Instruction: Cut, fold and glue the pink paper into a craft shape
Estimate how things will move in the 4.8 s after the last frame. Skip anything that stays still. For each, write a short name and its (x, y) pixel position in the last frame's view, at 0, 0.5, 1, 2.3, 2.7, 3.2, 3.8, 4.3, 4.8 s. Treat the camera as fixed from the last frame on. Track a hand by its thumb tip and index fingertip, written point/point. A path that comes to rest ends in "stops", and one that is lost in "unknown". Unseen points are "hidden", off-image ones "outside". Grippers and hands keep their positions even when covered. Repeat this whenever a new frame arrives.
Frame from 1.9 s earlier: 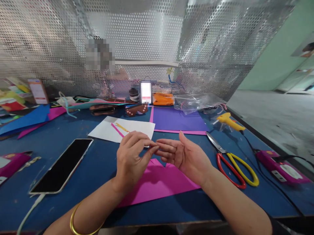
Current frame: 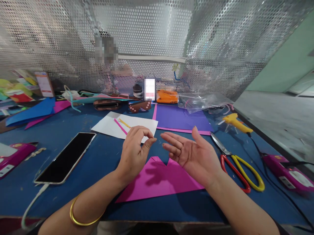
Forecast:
left hand: (155, 136)/(153, 140) (153, 132)/(155, 138) (155, 137)/(146, 143) (153, 133)/(154, 139) (160, 140)/(163, 143) (166, 151)/(170, 144) (164, 150)/(157, 152) (161, 143)/(159, 151) (160, 140)/(156, 151)
right hand: (189, 128)/(165, 134) (189, 128)/(167, 132) (185, 129)/(166, 133) (185, 127)/(170, 132) (166, 146)/(164, 144) (172, 144)/(167, 148) (174, 138)/(171, 140) (172, 140)/(170, 131) (187, 146)/(157, 136)

